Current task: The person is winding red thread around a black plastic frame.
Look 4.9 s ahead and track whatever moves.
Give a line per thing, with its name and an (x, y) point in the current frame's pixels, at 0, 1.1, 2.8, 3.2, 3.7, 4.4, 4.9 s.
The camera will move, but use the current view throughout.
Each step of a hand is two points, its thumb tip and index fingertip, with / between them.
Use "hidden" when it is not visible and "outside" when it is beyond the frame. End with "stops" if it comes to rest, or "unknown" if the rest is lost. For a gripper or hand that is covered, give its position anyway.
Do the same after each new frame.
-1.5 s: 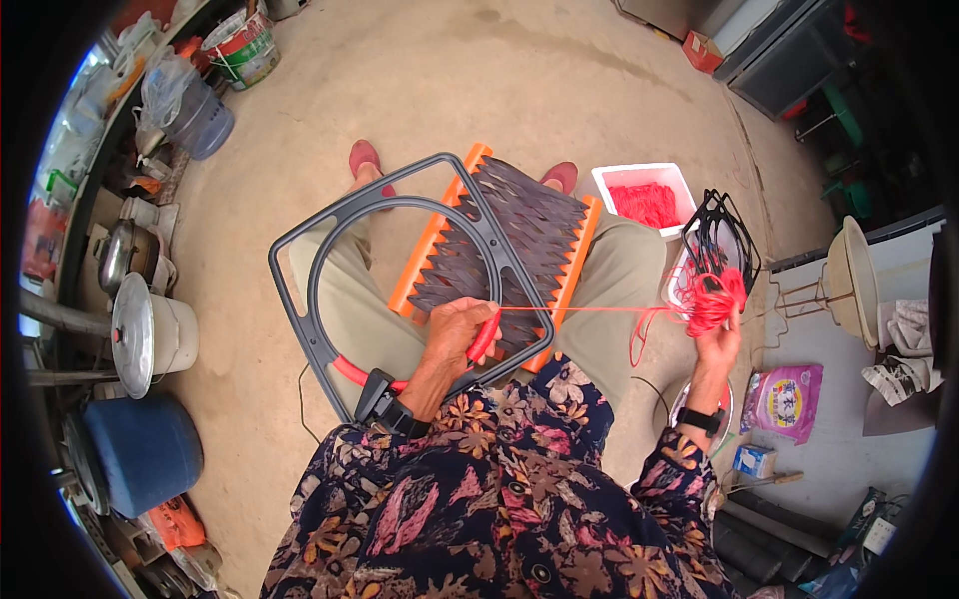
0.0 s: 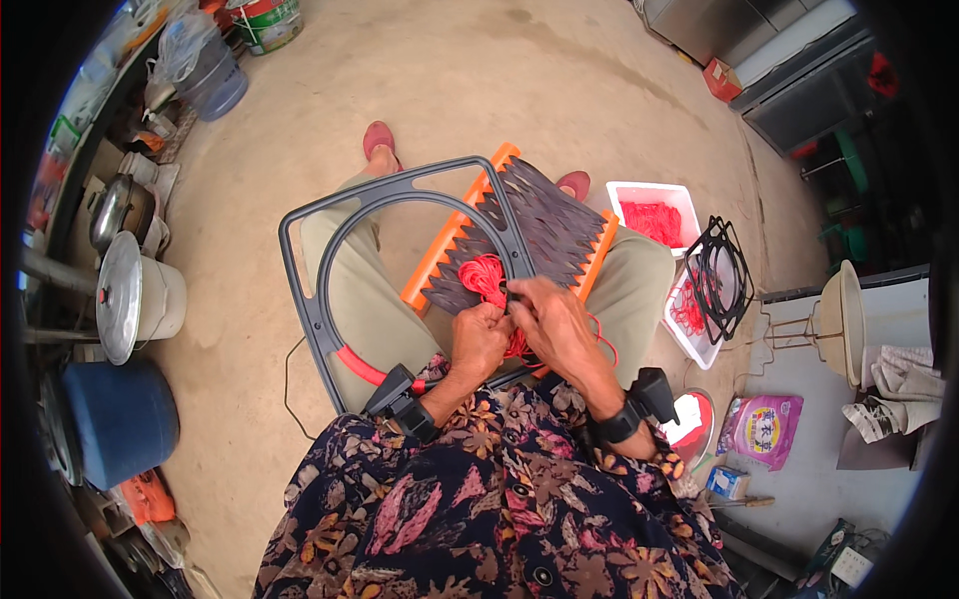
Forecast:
bundle of red thread: (489, 288) (756, 406) (483, 282) (489, 273) (497, 274) (474, 272) (459, 273)
left hand: (512, 317)/(510, 327) (499, 306)/(495, 306) (503, 310)/(499, 319) (503, 310)/(499, 307) (513, 323)/(504, 321) (518, 324)/(507, 330) (516, 336)/(511, 340)
right hand: (517, 316)/(514, 304) (775, 399)/(770, 396) (511, 310)/(512, 291) (487, 286)/(498, 271) (489, 283)/(499, 271) (506, 272)/(510, 243) (461, 261)/(480, 260)

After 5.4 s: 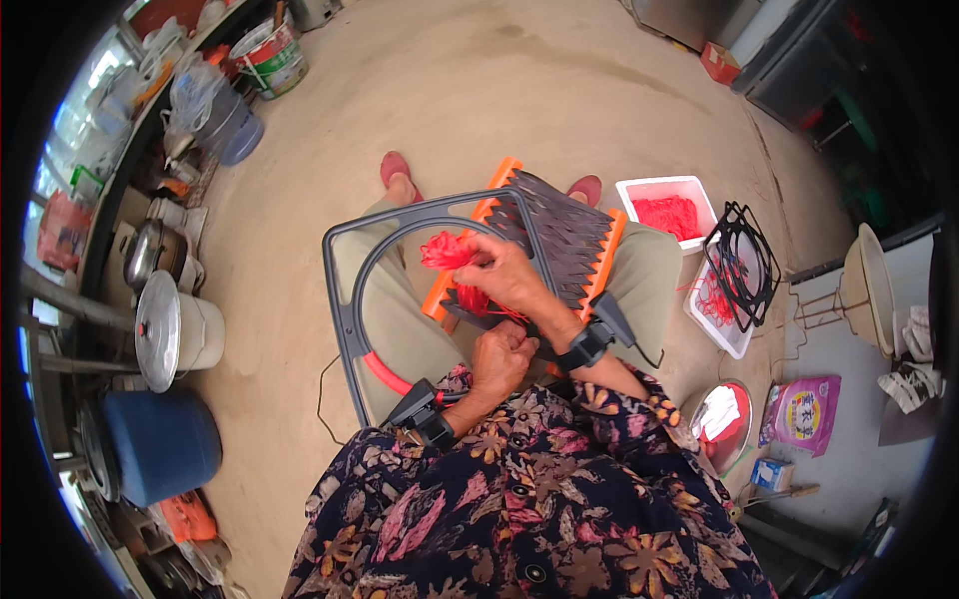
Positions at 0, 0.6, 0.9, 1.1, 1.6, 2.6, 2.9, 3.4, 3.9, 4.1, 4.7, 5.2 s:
black plastic frame with partly red-wrapped ring: (441, 307) (427, 308) (434, 298) (440, 294) (444, 301) (424, 304) (412, 298) (425, 304) (443, 304) (430, 301) (426, 272) (456, 274)
bundle of red thread: (462, 270) (770, 214) (839, 357) (779, 365) (594, 311) (557, 340) (504, 297) (494, 298) (473, 272) (520, 231) (737, 430) (735, 450)
left hand: (533, 341)/(522, 345) (521, 323)/(512, 328) (528, 317)/(522, 319) (524, 311)/(527, 322) (527, 328)/(530, 336) (518, 314)/(515, 325) (516, 313)/(510, 321) (519, 324)/(514, 328) (527, 328)/(524, 333) (515, 324)/(514, 335) (481, 271)/(479, 274) (495, 285)/(498, 294)
right hand: (457, 276)/(458, 253) (783, 192)/(766, 217) (849, 339)/(841, 342) (787, 349)/(784, 347) (608, 327)/(605, 302) (573, 348)/(582, 329) (525, 325)/(529, 304) (532, 327)/(529, 289) (477, 280)/(486, 270) (528, 240)/(526, 218) (743, 428)/(735, 415) (747, 443)/(737, 428)

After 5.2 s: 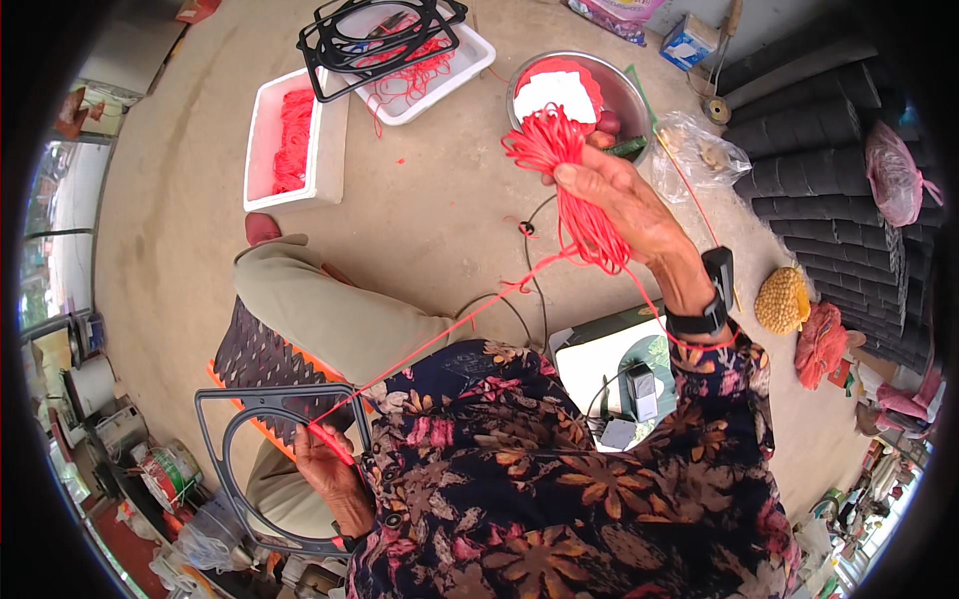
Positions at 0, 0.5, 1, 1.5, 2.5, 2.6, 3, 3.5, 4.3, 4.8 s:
black plastic frame with partly red-wrapped ring: (285, 473) (285, 471) (284, 479) (283, 490) (293, 485) (296, 481) (298, 491) (301, 486) (242, 482) (243, 473)
bundle of red thread: (569, 187) (584, 210) (541, 246) (356, 389) (344, 415) (340, 403) (314, 405) (307, 384) (221, 377) (222, 411)
left hand: (299, 429)/(308, 424) (309, 432)/(319, 422) (301, 434)/(312, 429) (288, 438)/(303, 438) (322, 424)/(340, 428) (318, 420)/(336, 423) (298, 444)/(326, 424) (318, 428)/(333, 424) (256, 428)/(274, 430) (246, 409)/(263, 415)
right hand: (562, 170)/(537, 160) (579, 196)/(558, 182) (537, 243)/(512, 223) (371, 414)/(380, 385) (350, 437)/(347, 425) (347, 424)/(344, 414) (315, 420)/(321, 416) (309, 398)/(307, 378) (227, 388)/(211, 355) (236, 413)/(214, 395)

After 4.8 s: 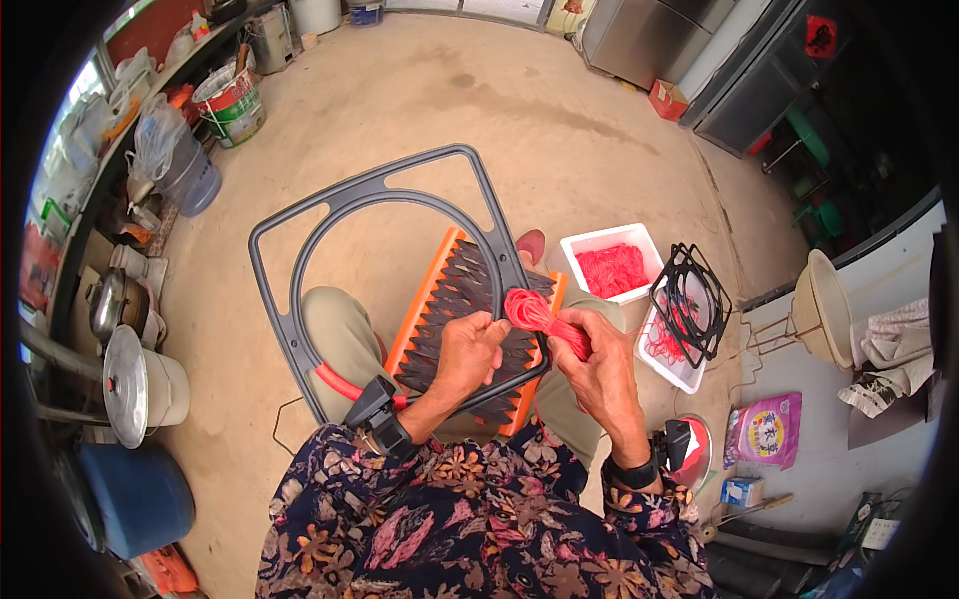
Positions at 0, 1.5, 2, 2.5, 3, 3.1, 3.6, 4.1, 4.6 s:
black plastic frame with partly red-wrapped ring: (397, 297) (413, 323) (432, 319) (423, 327) (402, 326) (401, 330) (390, 336) (400, 331) (400, 340)
bundle of red thread: (545, 320) (494, 344) (490, 327) (472, 327) (474, 278) (508, 267) (810, 393) (641, 374) (519, 369)
left hand: (508, 323)/(505, 342) (502, 357)/(490, 365) (514, 371)/(503, 372) (509, 375)/(500, 377) (499, 356)/(484, 361) (502, 349)/(489, 351) (493, 347)/(485, 338) (491, 345)/(500, 351) (492, 357)/(500, 373)
right hand: (558, 343)/(566, 317) (516, 360)/(522, 354) (492, 339)/(509, 337) (481, 334)/(484, 336) (482, 274)/(484, 269) (522, 241)/(498, 245) (827, 383)/(808, 382) (646, 368)/(635, 361) (519, 385)/(520, 365)

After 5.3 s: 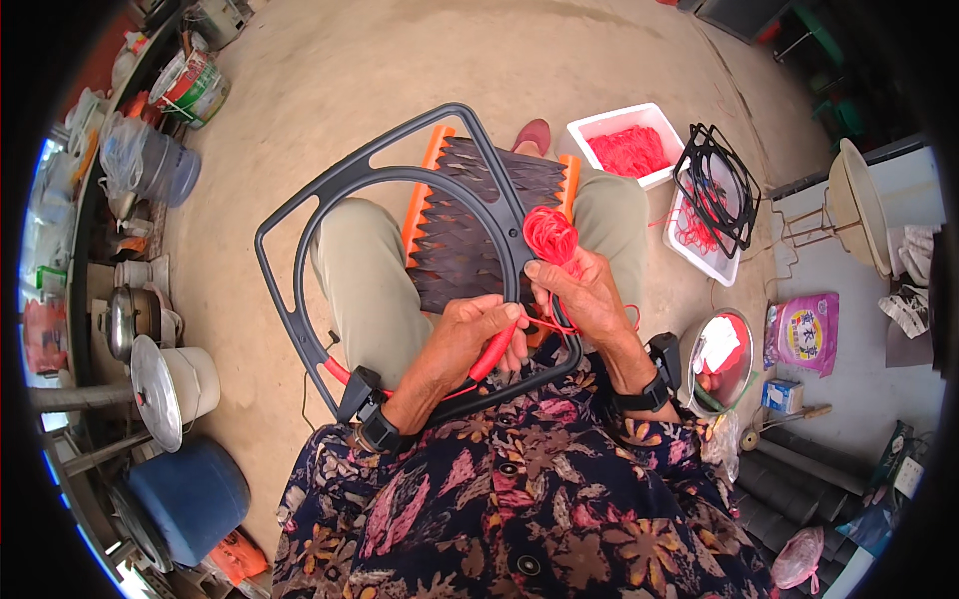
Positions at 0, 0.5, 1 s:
black plastic frame with partly red-wrapped ring: (408, 279) (417, 285) (454, 269)
bundle of red thread: (554, 250) (539, 270) (570, 261)
left hand: (515, 304)/(525, 325) (502, 338)/(505, 356) (522, 325)/(520, 344)
right hand: (531, 268)/(534, 273) (523, 291)/(523, 292) (551, 282)/(548, 286)

